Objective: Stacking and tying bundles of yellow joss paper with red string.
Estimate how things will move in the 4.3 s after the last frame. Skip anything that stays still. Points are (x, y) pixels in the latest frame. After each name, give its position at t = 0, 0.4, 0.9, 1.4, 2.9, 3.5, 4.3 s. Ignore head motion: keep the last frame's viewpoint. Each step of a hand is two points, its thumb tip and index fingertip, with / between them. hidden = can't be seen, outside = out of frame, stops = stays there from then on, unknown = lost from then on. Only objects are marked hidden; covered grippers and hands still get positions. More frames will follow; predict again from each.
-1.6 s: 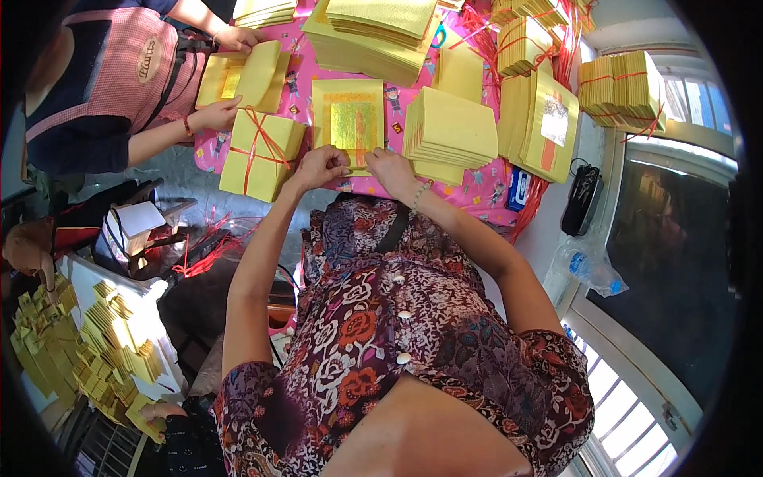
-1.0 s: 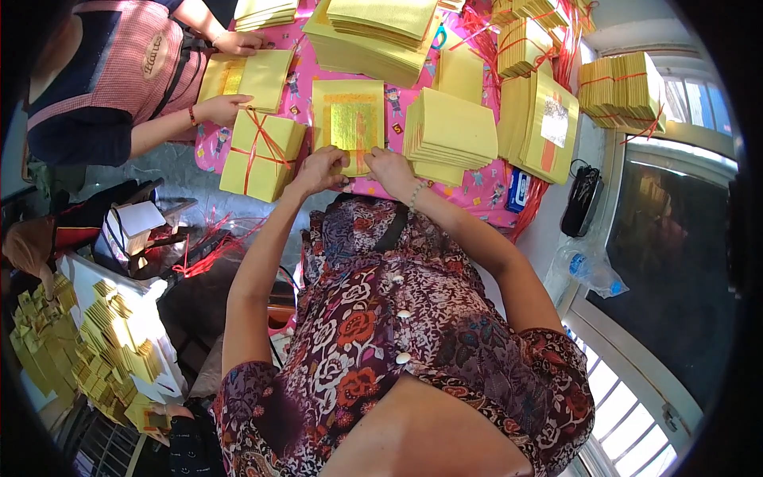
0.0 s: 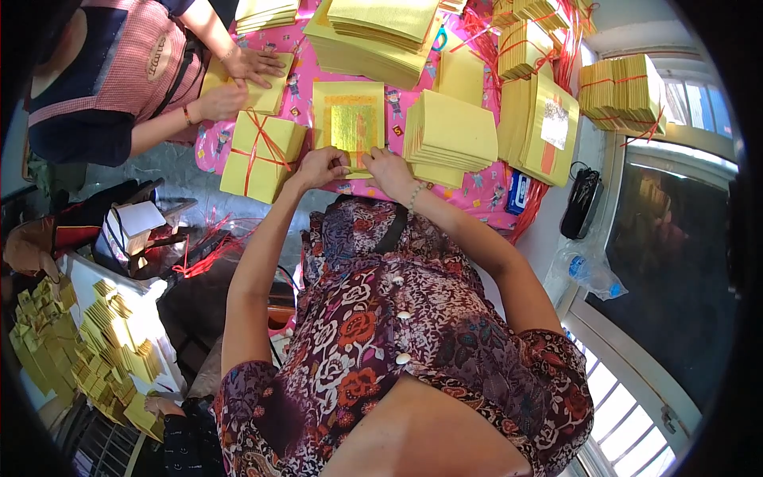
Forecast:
yellow joss paper sheet with gold foil: (349, 126) (349, 127) (349, 126) (349, 125) (347, 122) (342, 108) (336, 110)
left hand: (345, 173)/(342, 169) (345, 175)/(343, 170) (347, 182)/(342, 166) (347, 170)/(340, 166) (336, 168)/(333, 164) (337, 149)/(340, 116) (362, 154)/(358, 122)
right hand: (371, 181)/(370, 164) (371, 179)/(371, 163) (372, 168)/(371, 163) (384, 177)/(386, 166) (359, 161)/(357, 155) (364, 113)/(365, 107) (356, 95)/(354, 85)

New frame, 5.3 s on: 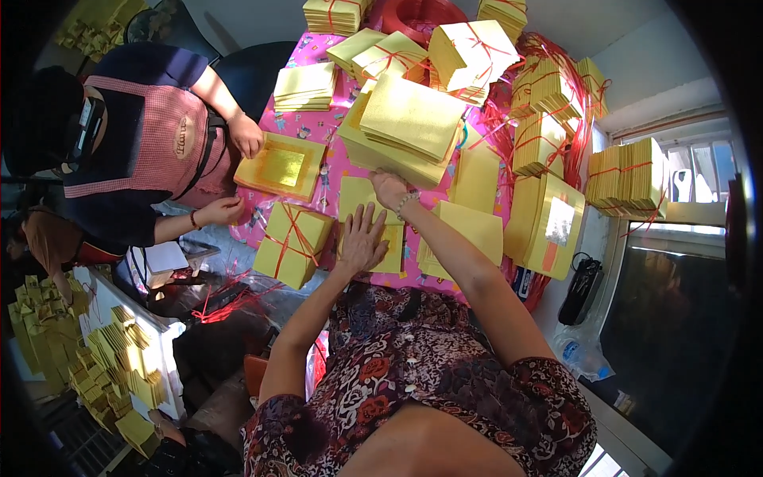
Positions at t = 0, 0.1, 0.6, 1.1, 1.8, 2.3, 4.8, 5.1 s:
yellow joss paper sheet with gold foil: (364, 198) (362, 198) (373, 199) (374, 198) (371, 196) (373, 190) (464, 257) (469, 260)
left hand: (386, 243)/(383, 211) (388, 244)/(384, 211) (385, 251)/(381, 214) (380, 251)/(369, 210) (362, 244)/(363, 207) (364, 217)/(358, 213) (471, 213)/(468, 220) (479, 222)/(475, 227)
right hand: (381, 188)/(371, 178) (379, 189)/(373, 178) (381, 231)/(387, 219) (387, 231)/(389, 218) (372, 224)/(383, 213) (376, 219)/(377, 211) (499, 236)/(497, 225) (502, 237)/(497, 228)

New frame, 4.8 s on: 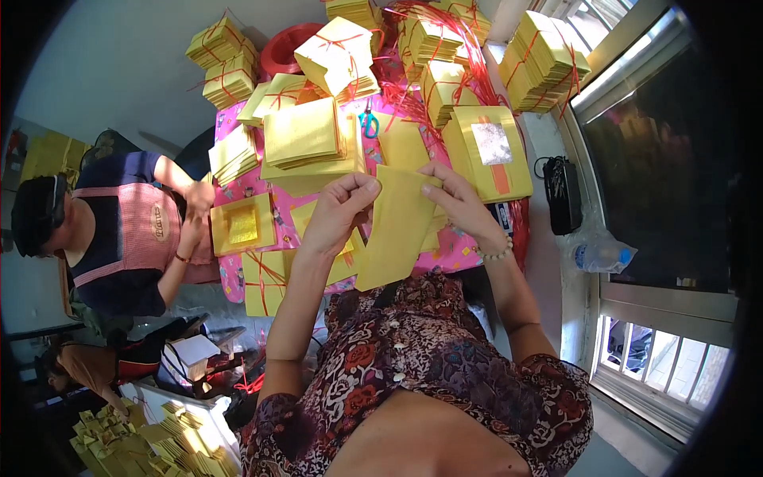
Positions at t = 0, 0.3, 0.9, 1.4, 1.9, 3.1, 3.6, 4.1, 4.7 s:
yellow joss paper sheet with gold foil: (397, 224) (401, 225) (403, 225) (404, 225) (405, 224) (396, 195) (394, 206) (395, 210) hidden
stack of folded yellow joss paper: (434, 224) (434, 224) (434, 224) (434, 224) (434, 224) (434, 224) (397, 218) stops
left hand: (374, 184)/(378, 191) (382, 188)/(385, 194) (386, 195)/(388, 202) (389, 195)/(390, 203) (391, 195)/(393, 202) (371, 201)/(356, 179) (370, 211)/(354, 187) (367, 213)/(346, 190) (370, 206)/(372, 206)
right hand: (424, 190)/(418, 182) (424, 189)/(417, 184) (424, 188)/(417, 183) (424, 188)/(416, 183) (424, 188)/(416, 184) (429, 196)/(437, 191) (426, 208)/(436, 204) (424, 212)/(437, 207) (427, 206)/(433, 211)

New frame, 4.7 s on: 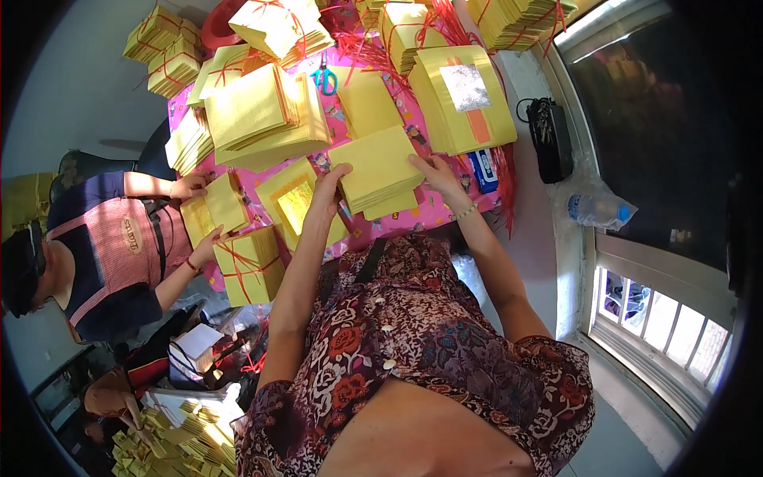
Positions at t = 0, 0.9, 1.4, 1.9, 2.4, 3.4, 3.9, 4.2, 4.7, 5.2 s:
length of red string: hidden hidden hidden hidden hidden hidden hidden (500, 158) (453, 245) (456, 229)
left hand: (347, 166)/(350, 165) (386, 201)/(377, 193) (384, 202)/(372, 196) (380, 202)/(371, 195) (376, 198)/(370, 195) (382, 212)/(369, 180) (378, 202)/(370, 173) (379, 206)/(381, 181) (432, 237)/(430, 230) (453, 172)/(465, 184)
right hand: (409, 158)/(417, 161) (410, 169)/(409, 155) (404, 172)/(404, 161) (403, 172)/(401, 159) (392, 169)/(409, 133) (380, 179)/(390, 142) (490, 161)/(499, 159) (498, 163)/(499, 165) (455, 268)/(452, 266) (466, 266)/(466, 265)

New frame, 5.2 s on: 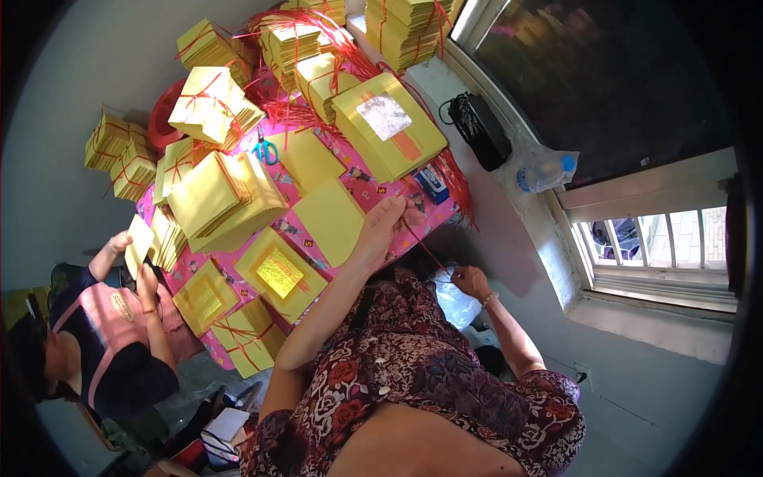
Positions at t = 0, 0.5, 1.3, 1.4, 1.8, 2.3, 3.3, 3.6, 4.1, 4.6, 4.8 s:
stack of folded yellow joss paper: (330, 221) (330, 221) (330, 221) (330, 221) (330, 221) (330, 221) (352, 232) (334, 235) (305, 239) (297, 242) (306, 232)
length of red string: (426, 248) (413, 264) (374, 230) (360, 224) (336, 227) (345, 228) (370, 241) (284, 243) (311, 281) (311, 214) (316, 226)
left hand: (398, 199)/(413, 205) (410, 215)/(426, 218) (243, 229)/(254, 214) (220, 252)/(231, 233) (255, 272)/(260, 258) (295, 253)/(303, 249) (325, 246)/(336, 241) (303, 244)/(316, 240) (336, 267)/(337, 262) (326, 228)/(321, 231) (329, 226)/(322, 235)
right hand: (452, 278)/(452, 276) (450, 263)/(448, 259) (493, 194)/(479, 205) (470, 185)/(455, 193) (387, 186)/(380, 193) (374, 194)/(371, 205) (376, 218)/(371, 219) (366, 204)/(358, 206) (339, 206)/(337, 212) (318, 229)/(317, 224) (312, 263)/(309, 258)

